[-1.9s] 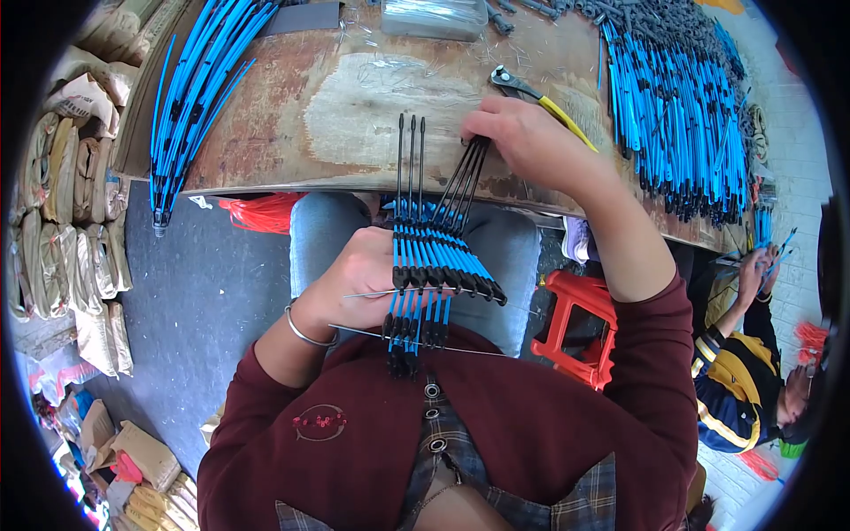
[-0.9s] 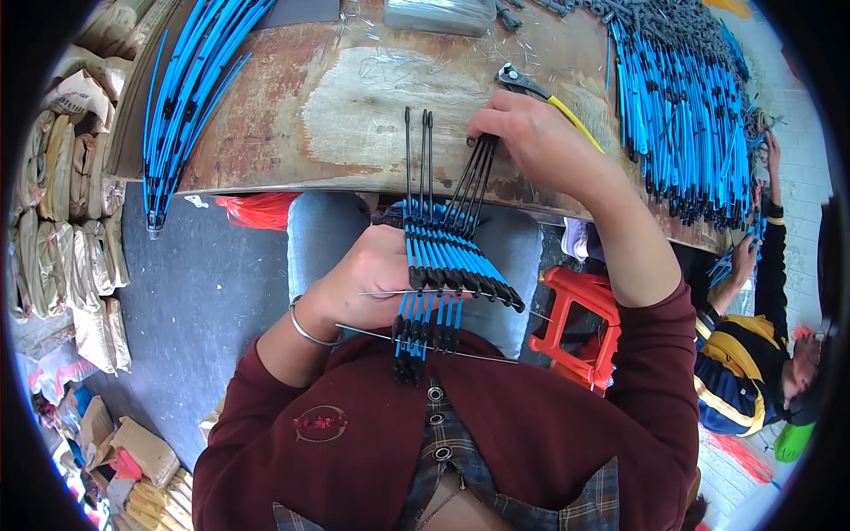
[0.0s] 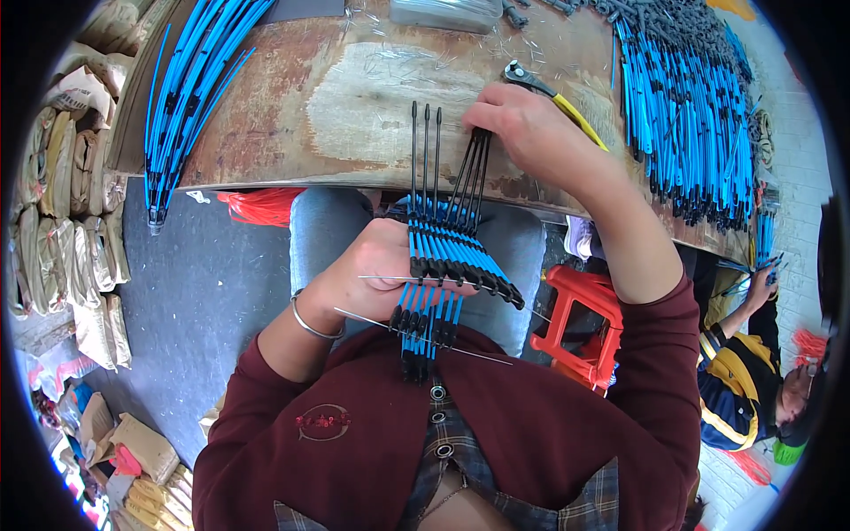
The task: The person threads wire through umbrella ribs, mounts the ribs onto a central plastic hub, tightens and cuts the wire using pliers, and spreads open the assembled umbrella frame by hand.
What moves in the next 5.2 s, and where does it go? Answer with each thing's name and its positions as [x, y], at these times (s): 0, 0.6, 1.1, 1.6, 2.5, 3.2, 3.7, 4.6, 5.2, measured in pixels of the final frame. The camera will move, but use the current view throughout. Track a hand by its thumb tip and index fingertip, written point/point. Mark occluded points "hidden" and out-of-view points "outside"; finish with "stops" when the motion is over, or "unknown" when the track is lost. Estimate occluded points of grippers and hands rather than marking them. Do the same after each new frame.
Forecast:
bundle of blue and black umbrella ribs threaded on wire: [445, 246] [441, 248] [435, 243] [427, 238] [417, 322] [452, 302] [441, 315] [431, 272] [437, 275]
left hand: [455, 295]/[461, 285] [451, 295]/[453, 289] [444, 286]/[453, 278] [428, 257]/[448, 248] [436, 355]/[446, 346] [463, 312]/[470, 285] [442, 306]/[448, 264] [344, 9]/outside outside
right hand: [498, 127]/[469, 118] [490, 138]/[462, 128] [479, 129]/[456, 122] [465, 125]/[428, 116] [432, 298]/[406, 288] [429, 298]/[475, 250] [415, 302]/[458, 275] [410, 261]/[439, 243] [415, 265]/[445, 242]

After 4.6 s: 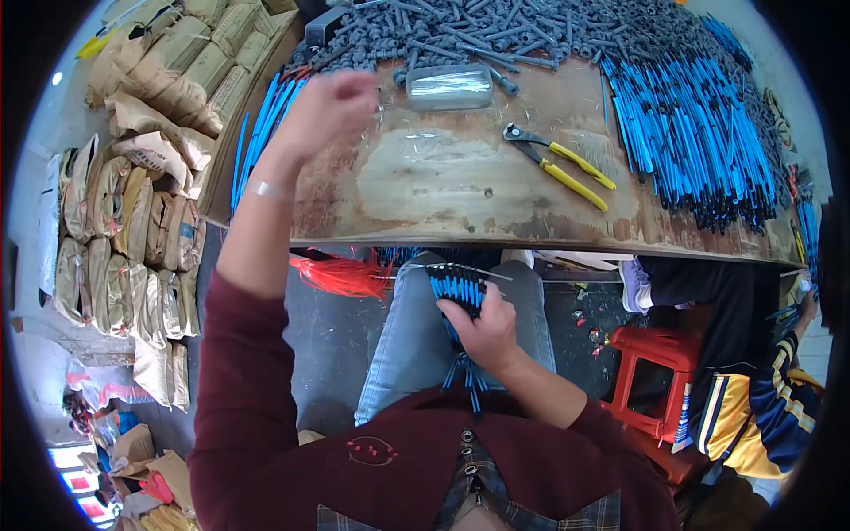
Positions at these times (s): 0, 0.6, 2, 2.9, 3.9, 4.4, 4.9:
bundle of blue and black umbrella ribs threaded on wire: [461, 312] [466, 315] [456, 321] [454, 317] [442, 321] [440, 321] [431, 329]
gray plastic umbrella hub: hidden hidden [415, 261] [412, 267] [400, 274] [397, 276] [381, 291]
left hand: [369, 106]/[371, 86] [376, 62]/[370, 45] [400, 266]/[415, 236] [421, 293]/[404, 243] [423, 295]/[399, 263] [413, 295]/[390, 265] [400, 303]/[377, 275]
right hand: [443, 303]/[467, 287] [446, 307]/[471, 285] [442, 312]/[459, 288] [438, 310]/[458, 290] [429, 309]/[453, 286] [428, 313]/[450, 290] [416, 321]/[440, 299]

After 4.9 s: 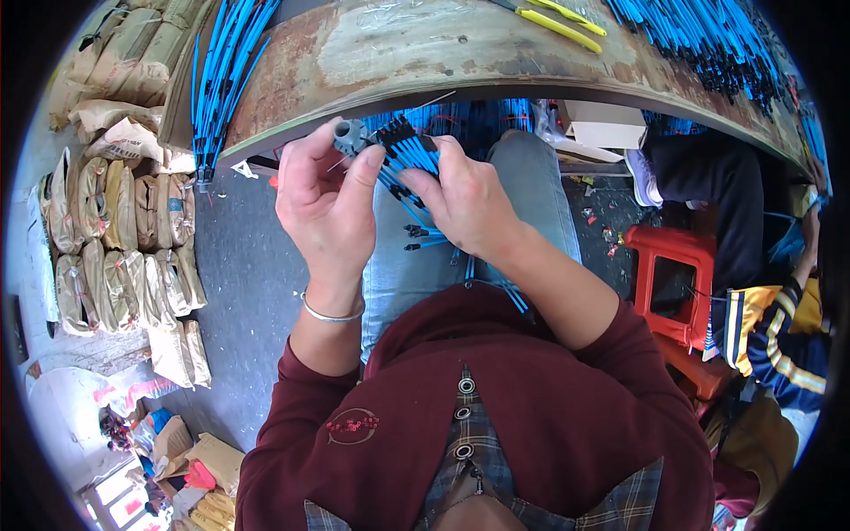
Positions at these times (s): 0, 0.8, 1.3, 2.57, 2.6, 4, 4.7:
bundle of blue and black umbrella ribs threaded on wire: [420, 183] [427, 202] [423, 216] [448, 195] [445, 198] [402, 212] [398, 221]
gray plastic umbrella hub: [351, 138] [366, 157] [361, 194] [407, 120] [404, 121] [335, 172] [326, 175]
left hand: [377, 151]/[343, 119] [385, 184]/[365, 129] [375, 228]/[372, 162] [417, 145]/[391, 122] [414, 145]/[389, 123] [360, 193]/[332, 170] [355, 185]/[338, 160]
right hand: [402, 180]/[428, 151] [416, 200]/[437, 168] [409, 217]/[431, 192] [434, 161]/[432, 154] [431, 163]/[436, 159] [388, 200]/[405, 183] [376, 211]/[383, 183]

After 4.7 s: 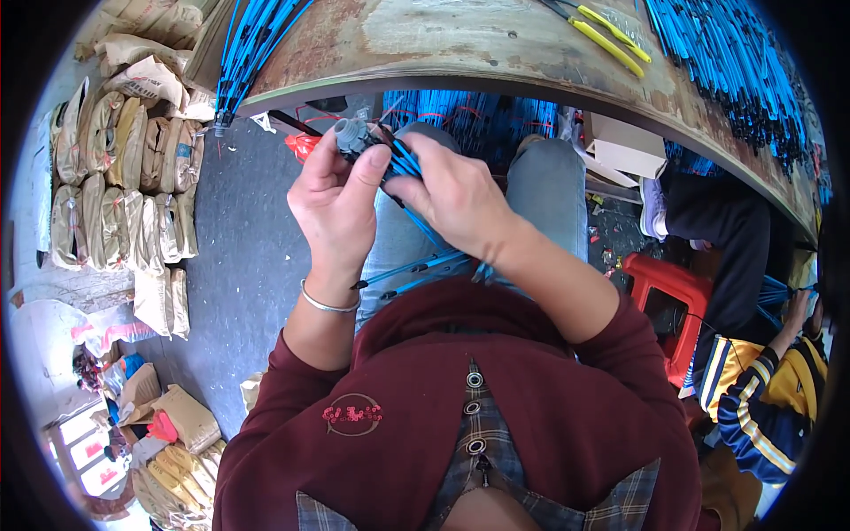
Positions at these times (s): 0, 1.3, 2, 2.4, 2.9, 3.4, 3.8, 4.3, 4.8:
bundle of blue and black umbrella ribs threaded on wire: [416, 196] [417, 205] [429, 221] [420, 215] [434, 225] [447, 244] [448, 241] [459, 232] [449, 207]
gray plastic umbrella hub: [352, 135] [356, 126] [371, 162] [363, 154] [386, 181] [393, 207] [396, 194] [410, 183] [401, 148]
left hand: [380, 151]/[368, 123] [385, 131]/[371, 113] [403, 181]/[399, 128] [410, 150]/[405, 127] [436, 206]/[443, 151] [448, 226]/[442, 161] [448, 207]/[437, 173] [459, 193]/[445, 173] [448, 154]/[438, 146]
right hand: [395, 182]/[408, 156] [399, 160]/[419, 163] [428, 183]/[418, 166] [426, 193]/[422, 173] [459, 206]/[452, 179] [453, 214]/[443, 193] [456, 205]/[446, 185] [464, 193]/[457, 173] [467, 189]/[469, 171]

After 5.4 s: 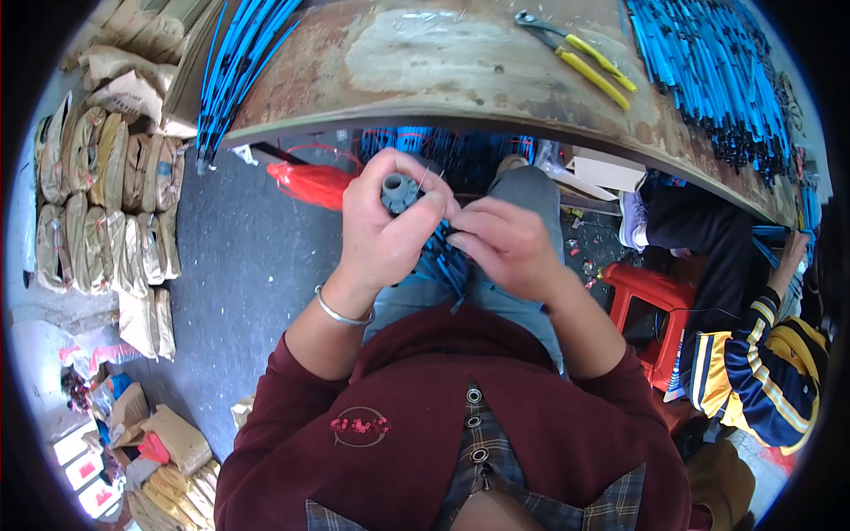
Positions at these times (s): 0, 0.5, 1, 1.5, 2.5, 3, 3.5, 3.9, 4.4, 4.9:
bundle of blue and black umbrella ribs threaded on wire: [436, 250] [435, 247] [436, 278] [444, 288] [445, 282] [445, 283] [448, 284] [448, 285] [449, 287] [445, 279]
gray plastic umbrella hub: [400, 192] [398, 198] [416, 212] [435, 216] [432, 218] [420, 222] [422, 219] [427, 219] [427, 223] [418, 215]
yellow-handled pliers: [568, 49] [560, 46] [580, 191] [542, 229] [539, 246] [534, 232] [537, 236] [522, 254] [526, 259] [525, 252]
left hand: [437, 197]/[424, 189] [442, 206]/[441, 159] [471, 255]/[456, 202] [492, 266]/[466, 206] [487, 294]/[490, 219] [480, 279]/[476, 220] [477, 271]/[472, 214] [489, 269]/[478, 225] [487, 261]/[470, 228] [472, 247]/[466, 210]
right hand: [470, 225]/[470, 210] [568, 66]/[573, 49] [554, 241]/[568, 154] [572, 211]/[536, 210] [564, 315]/[543, 255] [556, 300]/[533, 228] [569, 296]/[556, 214] [559, 325]/[522, 253] [550, 285]/[530, 252] [558, 279]/[547, 244]

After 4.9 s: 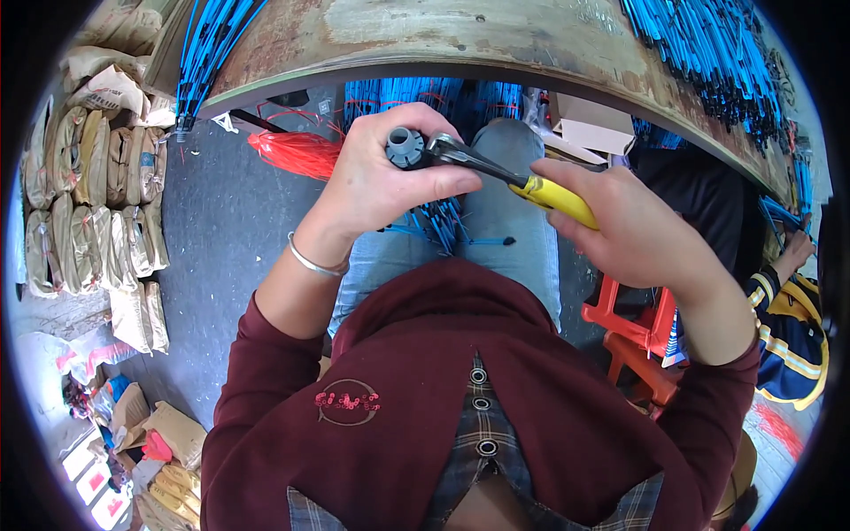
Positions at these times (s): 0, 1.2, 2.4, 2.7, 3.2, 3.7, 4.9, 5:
bundle of blue and black umbrella ribs threaded on wire: [436, 215] [443, 224] [438, 227] [451, 235] [449, 238] [449, 234] [454, 237] [455, 243]
gray plastic umbrella hub: [405, 147] [424, 156] [431, 167] [436, 184] [432, 181] [440, 175] [421, 176] [419, 182]
yellow-handled pliers: [519, 182] [539, 171] [540, 196] [526, 243] [526, 247] [532, 243] [539, 212] [539, 215]
left hand: [463, 181]/[455, 141] [484, 207]/[466, 157] [480, 218]/[473, 159] [475, 260]/[485, 192] [467, 259]/[479, 191] [478, 244]/[483, 188] [480, 225]/[474, 189] [479, 220]/[471, 184]
right hand: [556, 214]/[542, 179] [591, 193]/[548, 142] [587, 220]/[556, 171] [562, 283]/[524, 213] [577, 310]/[527, 274] [575, 314]/[519, 277] [588, 258]/[557, 210] [590, 259]/[559, 209]

